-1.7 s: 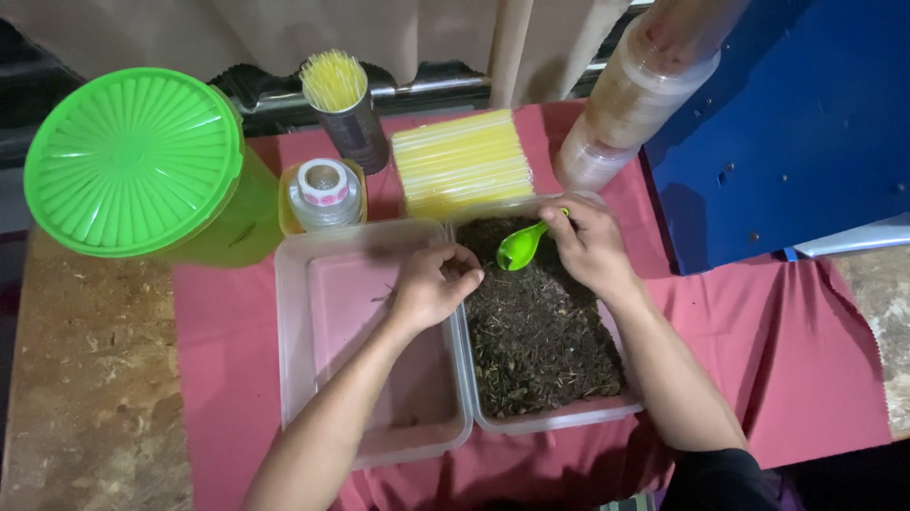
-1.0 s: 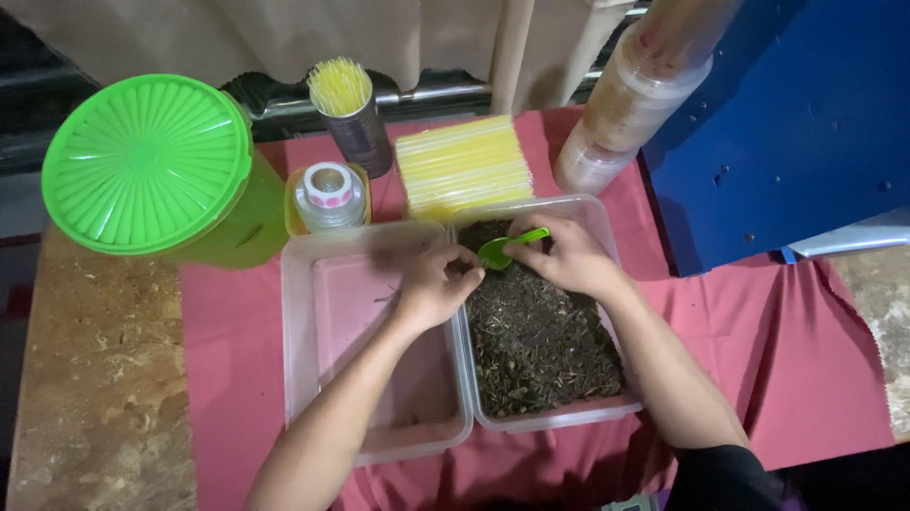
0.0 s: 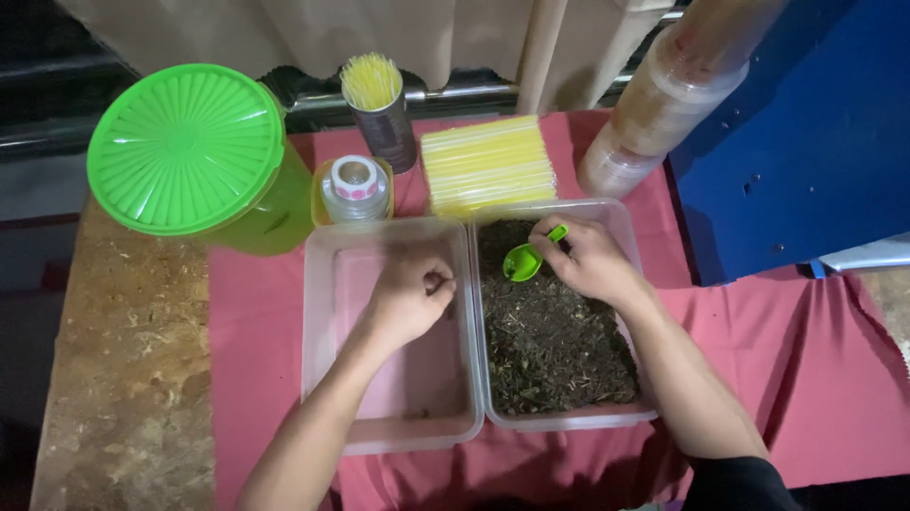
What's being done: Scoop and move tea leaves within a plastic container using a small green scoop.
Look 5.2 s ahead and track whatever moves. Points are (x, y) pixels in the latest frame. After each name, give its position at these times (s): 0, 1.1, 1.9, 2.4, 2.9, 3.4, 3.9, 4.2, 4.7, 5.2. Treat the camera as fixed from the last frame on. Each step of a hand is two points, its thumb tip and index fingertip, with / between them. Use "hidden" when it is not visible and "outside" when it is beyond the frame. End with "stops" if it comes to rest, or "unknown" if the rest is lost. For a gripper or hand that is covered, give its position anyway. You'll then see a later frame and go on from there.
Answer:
small green plastic scoop: (526, 258) (512, 275) (535, 255) (549, 254) (541, 261) (532, 257) (529, 255) (538, 231) (531, 247) (525, 254)
left hand: (451, 285)/(450, 280) (488, 271)/(461, 249) (483, 261)/(482, 249) (460, 235)/(462, 229) (486, 248)/(486, 249) (498, 266)/(496, 262) (503, 268)/(497, 271) (493, 261)/(493, 263) (485, 246)/(484, 245) (471, 256)/(462, 264)
right hand: (533, 242)/(532, 240) (509, 248)/(506, 244) (531, 232)/(544, 242) (546, 232)/(557, 241) (544, 240)/(547, 242) (544, 234)/(539, 238) (537, 238)/(535, 237) (542, 234)/(543, 231) (543, 240)/(534, 233) (537, 246)/(532, 241)

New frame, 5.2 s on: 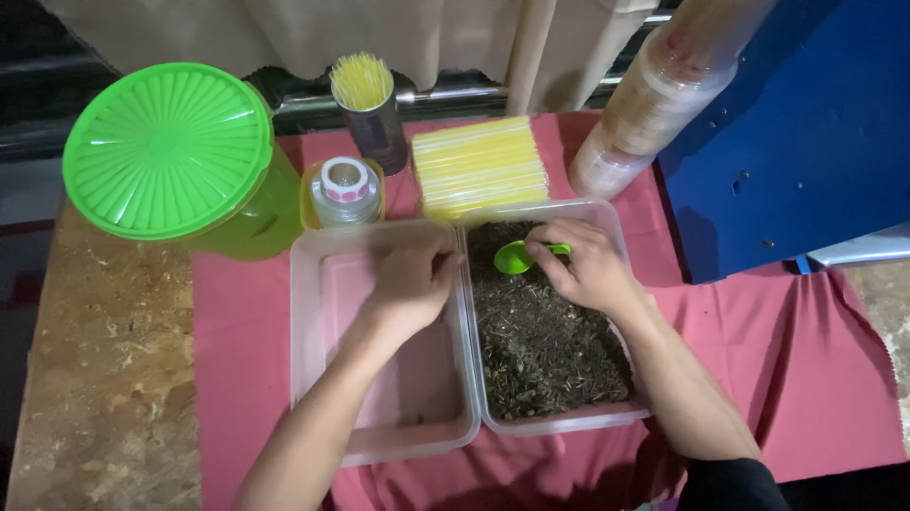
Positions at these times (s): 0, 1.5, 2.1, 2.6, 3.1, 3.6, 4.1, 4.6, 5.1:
small green plastic scoop: (518, 255) (543, 241) (544, 248) (538, 244) (525, 250) (523, 247) (520, 244) (521, 241) (523, 265)
left hand: (463, 259)/(454, 268) (478, 253)/(455, 236) (480, 265)/(466, 259) (476, 267)/(465, 275) (475, 269)/(473, 271) (487, 298)/(492, 279) (472, 288)/(479, 272) (478, 289)/(479, 280) (478, 266)/(477, 269)
right hand: (529, 247)/(524, 243) (555, 240)/(544, 231) (554, 257)/(545, 252) (533, 250)/(526, 241) (532, 245)/(527, 242) (526, 245)/(523, 239) (524, 243)/(521, 237) (526, 242)/(521, 232) (533, 250)/(536, 260)

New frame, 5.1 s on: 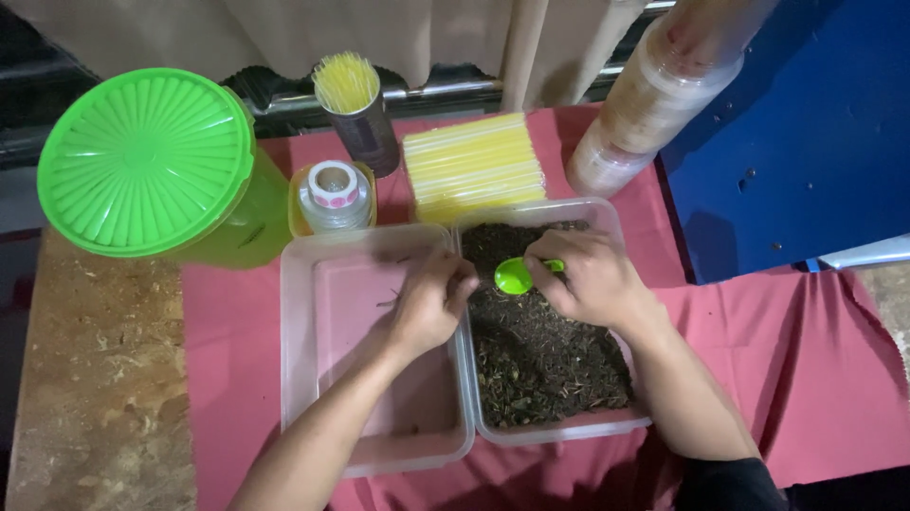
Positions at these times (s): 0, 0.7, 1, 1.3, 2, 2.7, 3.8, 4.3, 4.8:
small green plastic scoop: (519, 274) (492, 274) (511, 259) (503, 272) (537, 256) (505, 252) (503, 260) (549, 245) (545, 249)
right hand: (530, 259)/(533, 267) (498, 258)/(497, 255) (521, 243)/(521, 236) (508, 259)/(505, 259) (547, 240)/(552, 243) (516, 255)/(508, 252) (508, 265)/(501, 264) (535, 251)/(537, 246) (536, 257)/(539, 246)

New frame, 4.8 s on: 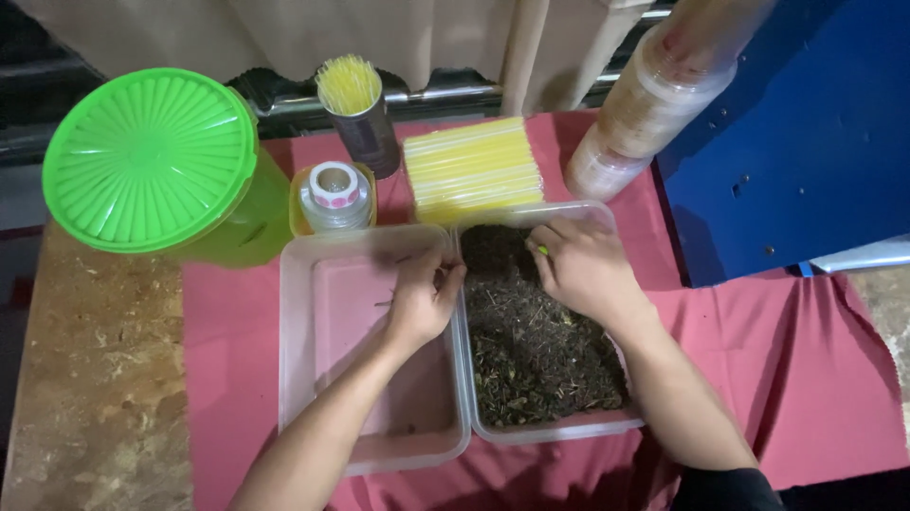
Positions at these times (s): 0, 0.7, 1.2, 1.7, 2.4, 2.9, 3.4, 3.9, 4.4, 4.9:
small green plastic scoop: (542, 250) (563, 226) (585, 319) (550, 269) (517, 256) (511, 267) (510, 266) (488, 276) (496, 261) (497, 253)
left hand: (463, 267)/(461, 268) (464, 267)/(462, 266) (462, 266)/(462, 269) (461, 264)/(462, 267) (463, 259)/(462, 260) (463, 263)/(462, 266) (463, 260)/(463, 261) (465, 266)/(464, 266) (454, 258)/(451, 271) (458, 266)/(445, 277)
right hand: (534, 257)/(536, 246) (561, 232)/(568, 227) (567, 279)/(585, 293) (544, 235)/(554, 248) (528, 239)/(527, 254) (520, 256)/(522, 260) (518, 247)/(520, 250) (493, 270)/(496, 271) (503, 257)/(502, 251) (510, 254)/(505, 246)

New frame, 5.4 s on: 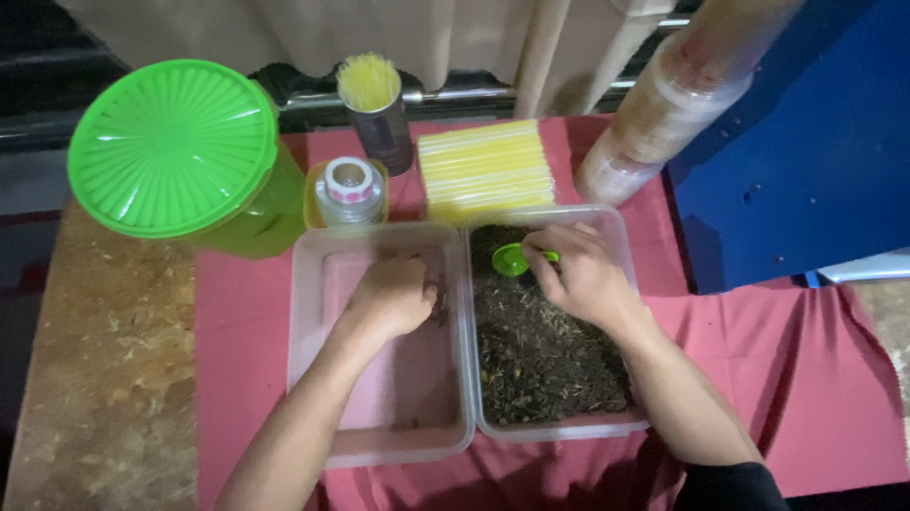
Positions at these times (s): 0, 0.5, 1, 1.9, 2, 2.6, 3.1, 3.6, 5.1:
small green plastic scoop: (515, 258) (505, 284) (510, 285) (523, 259) (521, 260) (528, 248) (510, 277) (515, 244) (520, 241)
left hand: (434, 286)/(420, 286) (485, 310)/(487, 286) (491, 309)/(493, 303) (501, 287)/(506, 275) (501, 286)/(501, 280) (496, 269)/(497, 260) (472, 255)/(477, 250) (485, 266)/(489, 264) (484, 265)/(489, 250)
right hand: (526, 254)/(522, 244) (508, 260)/(509, 265) (517, 252)/(515, 265) (531, 247)/(530, 240) (529, 248)/(531, 241) (535, 245)/(533, 242) (518, 257)/(514, 263) (530, 240)/(523, 233) (528, 244)/(524, 244)

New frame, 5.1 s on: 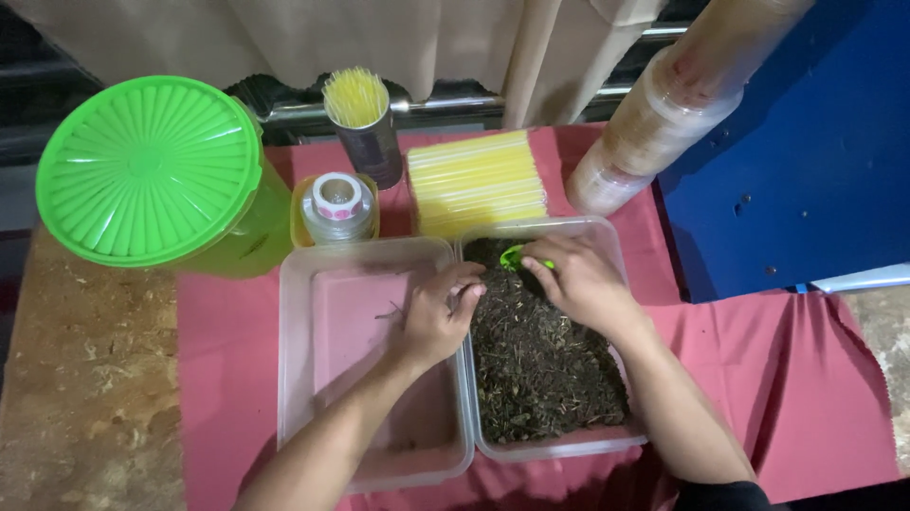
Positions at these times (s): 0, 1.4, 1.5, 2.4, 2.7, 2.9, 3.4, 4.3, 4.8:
small green plastic scoop: (516, 258) (526, 262) (532, 251) (530, 260) (535, 286) (538, 253) (550, 269) (544, 293) (550, 261)
left hand: (480, 283)/(484, 267) (484, 293)/(492, 287) stops
right hand: (524, 262)/(520, 261) (532, 252)/(529, 250) (537, 252)/(537, 246) (540, 259)/(539, 256) (538, 274)/(538, 271) (544, 250)/(544, 245) (541, 293)/(554, 304) (544, 273)/(545, 279) (539, 272)/(542, 277)

